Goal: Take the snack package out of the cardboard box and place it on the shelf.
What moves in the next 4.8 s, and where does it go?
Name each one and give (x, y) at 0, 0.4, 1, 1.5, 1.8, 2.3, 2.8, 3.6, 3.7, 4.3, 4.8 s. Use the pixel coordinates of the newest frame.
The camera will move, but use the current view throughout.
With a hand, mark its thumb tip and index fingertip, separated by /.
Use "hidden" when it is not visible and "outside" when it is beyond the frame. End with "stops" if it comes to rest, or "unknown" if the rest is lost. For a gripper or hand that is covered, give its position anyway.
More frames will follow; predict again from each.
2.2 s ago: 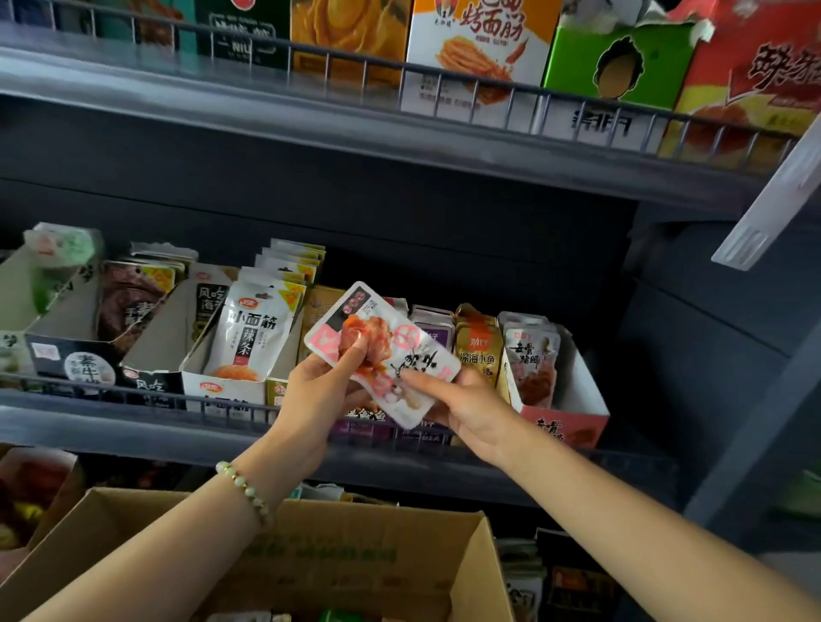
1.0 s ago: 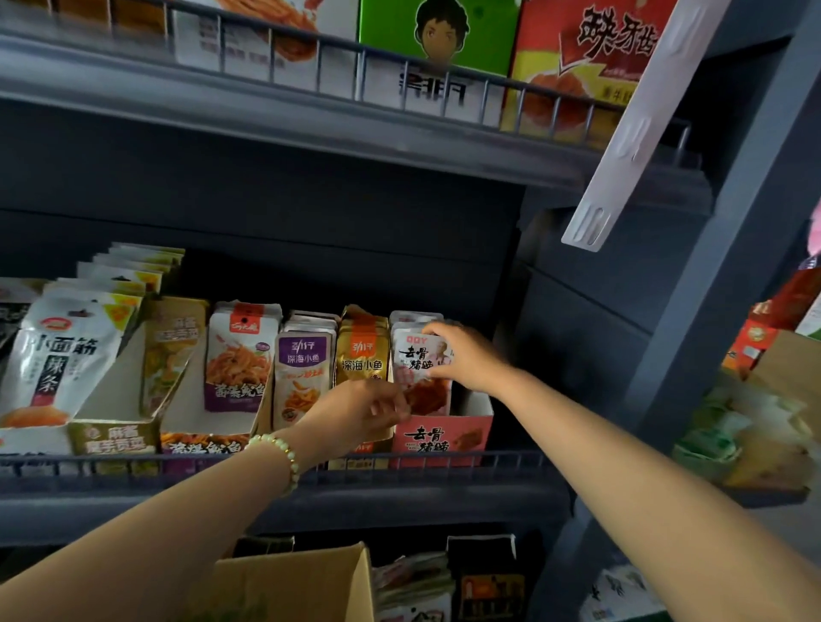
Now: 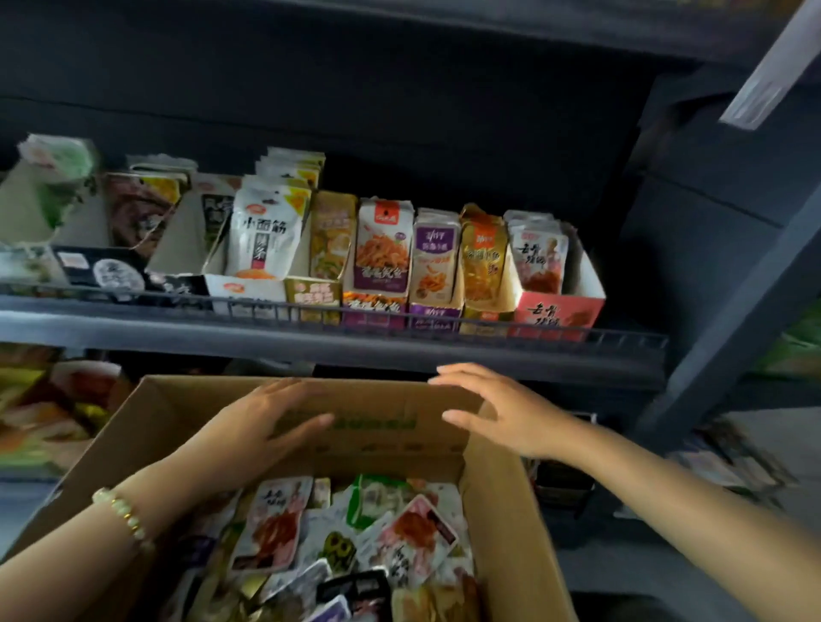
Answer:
bunch of dark vegetarian steak packets: hidden outside outside (324, 544) (311, 451) (298, 438) (287, 458) (300, 429) (303, 431) (323, 471) (323, 443)
left hand: (333, 416)/(338, 390) (320, 568)/(316, 561) outside (309, 523)/(296, 533) (256, 414)/(277, 405) (273, 416)/(302, 423) (287, 441)/(293, 429) (246, 407)/(253, 401) (267, 421)/(263, 414) (308, 448)/(328, 444) (266, 421)/(295, 431)
right hand: (441, 409)/(423, 379) (352, 537)/(361, 537) (350, 539)/(359, 547) (341, 536)/(346, 521) (350, 445)/(356, 425) (328, 444)/(330, 455) (320, 503)/(337, 481) (369, 421)/(364, 416) (376, 420)/(372, 414) (360, 441)/(371, 429) (376, 422)/(383, 403)

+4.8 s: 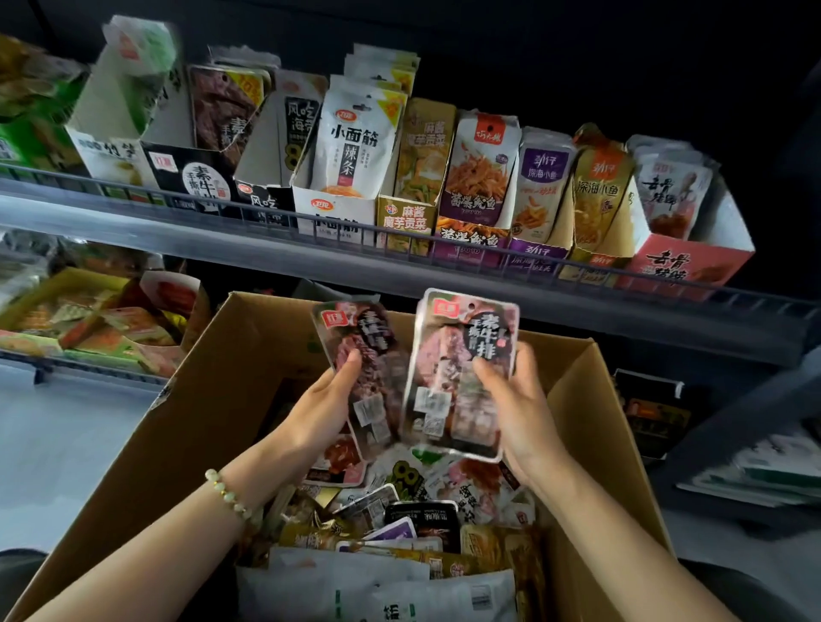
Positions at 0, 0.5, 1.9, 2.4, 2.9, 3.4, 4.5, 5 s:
bunch of dark vegetarian steak packets: (417, 376) (391, 418) (431, 404) (392, 288) (211, 140) (206, 24) (216, 114) (216, 114)
left hand: (360, 346)/(386, 360) (412, 402)/(418, 384) (413, 406)/(415, 394) (368, 308)/(373, 299) (172, 152)/(182, 150) (165, 128)/(173, 131) (198, 230)/(208, 199) (212, 406)/(203, 343)
right hand: (473, 361)/(480, 342) (415, 393)/(404, 389) (434, 386)/(453, 352) (389, 242)/(445, 203) (259, 128)/(255, 109) (207, 7)/outside (236, 125)/(228, 82) (322, 440)/(326, 412)

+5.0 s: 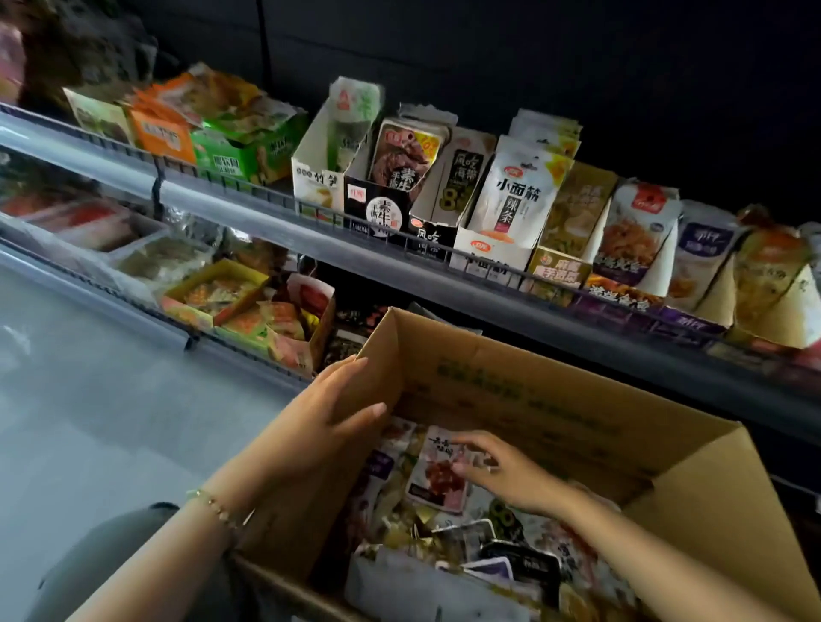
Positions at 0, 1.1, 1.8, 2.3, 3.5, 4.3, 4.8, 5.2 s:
pink and white pork snack packet: (443, 469) (407, 478) (468, 482) (608, 424) (571, 445) outside outside outside
yellow snack packets: hidden hidden (493, 428) (597, 351) (527, 363) (722, 322) (758, 299) (763, 331)
white spicy gluten strip packet: hidden hidden hidden (521, 502) (546, 522) (700, 415) (729, 393) (737, 423)
left hand: (386, 408)/(373, 351) (387, 407)/(375, 350) (388, 418)/(375, 358) (587, 420)/(541, 372) (553, 380)/(554, 387) (741, 288)/(712, 291) (781, 272)/(745, 281) (786, 303)/(748, 311)
right hand: (447, 461)/(444, 435) (394, 465)/(417, 449) (466, 471)/(470, 466) (632, 416)/(599, 389) (583, 428)/(591, 412) outside outside outside

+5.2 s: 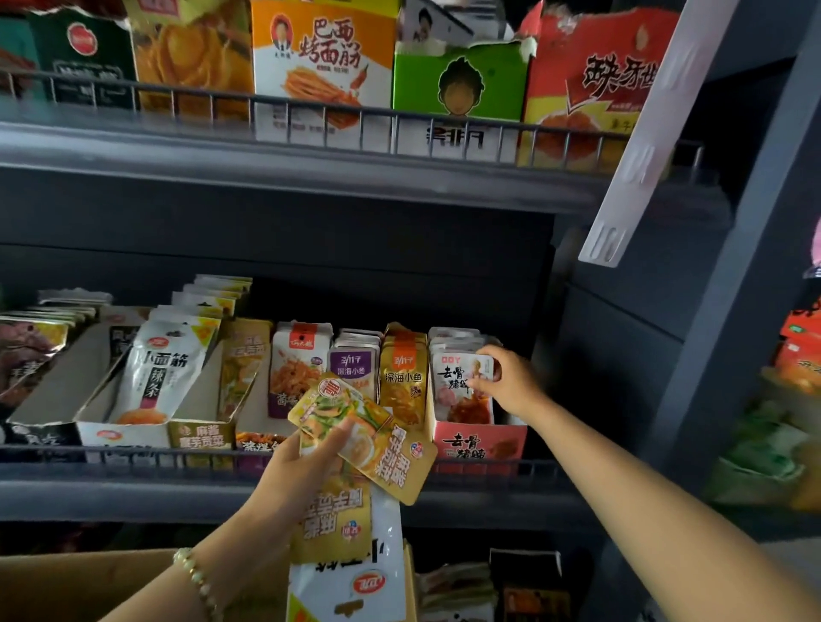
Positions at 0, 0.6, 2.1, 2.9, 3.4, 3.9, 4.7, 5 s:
yellow snack packets: (357, 451) (351, 462) (169, 501) (258, 341) (250, 365) (225, 371) (194, 384) (194, 384)
white spicy gluten strip packet: (346, 564) (358, 593) (45, 617) (76, 436) (86, 434) (72, 435) (107, 330) (161, 338)
left hand: (356, 424)/(352, 433) (345, 435)/(352, 450) (66, 515)/(77, 502) (73, 370)/(75, 373) (79, 370)/(84, 373) (58, 360)/(70, 377) (55, 379)/(67, 362) (97, 434)/(118, 409)
right hand: (467, 382)/(474, 357) (368, 448)/(383, 431) (183, 501)/(210, 465) (256, 335)/(265, 311) (244, 349)/(245, 306) (206, 333)/(214, 307) (141, 341)/(149, 329) (181, 339)/(196, 326)

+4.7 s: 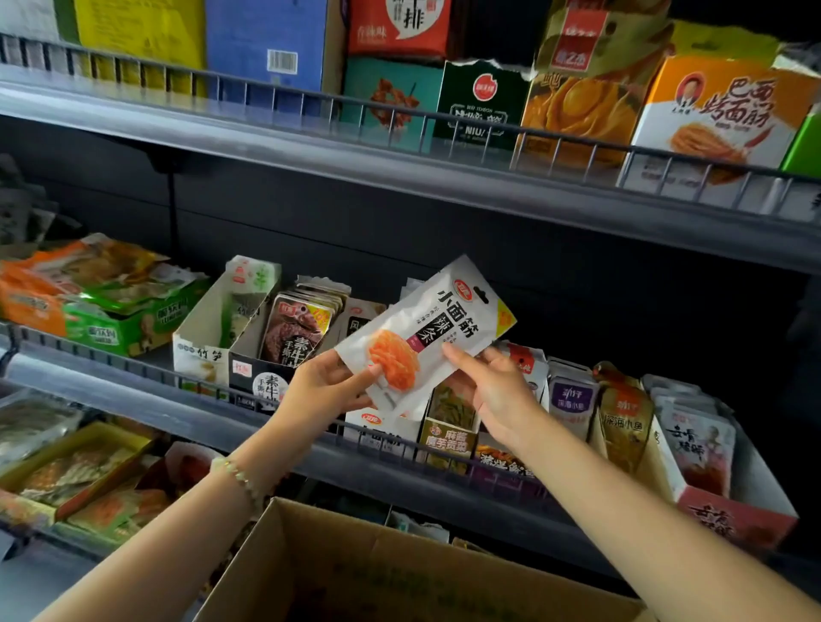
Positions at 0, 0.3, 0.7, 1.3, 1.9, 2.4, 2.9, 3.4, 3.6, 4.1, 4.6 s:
white spicy gluten strip packet: (426, 336) (425, 342) (397, 365) stops
pink and white pork snack packet: outside outside outside outside outside outside outside outside outside (612, 543) (814, 428)
purple and white fish snack packets: hidden hidden hidden hidden hidden hidden outside outside outside (493, 522) (622, 456)
left hand: (378, 369)/(376, 354) (380, 419)/(383, 397) (378, 421)/(387, 400) outside outside outside (461, 620)/(464, 611) outside outside (506, 504)/(497, 501) (647, 460)/(615, 438)
right hand: (442, 349)/(445, 338) (435, 345)/(443, 334) (419, 364)/(438, 336) outside outside outside (535, 587)/(524, 575) (518, 594)/(512, 581) (521, 598)/(530, 560) (654, 539)/(620, 486) outside

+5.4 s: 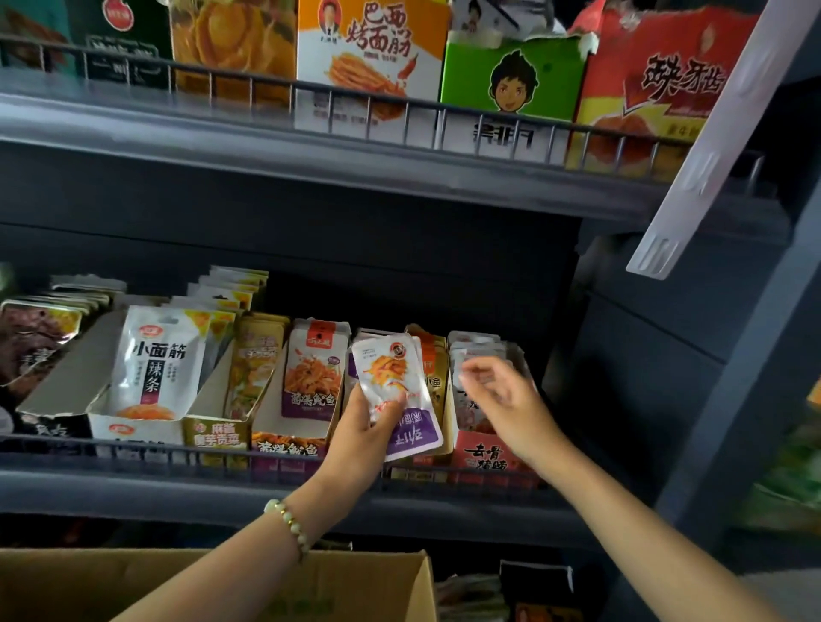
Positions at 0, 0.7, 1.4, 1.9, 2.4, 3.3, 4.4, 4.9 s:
purple and white fish snack packets: (396, 396) (342, 383) (396, 354) (371, 396) (369, 395) (356, 399) stops
green and clear snack packet: outside outside outside outside outside outside outside (214, 597)
left hand: (405, 393)/(399, 382) (292, 371)/(315, 371) (334, 418)/(341, 392) (352, 441)/(348, 436) (351, 447)/(338, 446) outside outside outside/(171, 592)
right hand: (455, 377)/(453, 369) (357, 403)/(355, 391) (405, 344)/(412, 323) (365, 387)/(363, 350) (362, 390)/(366, 337) outside (301, 607)/(296, 605) (219, 594)/(235, 566)

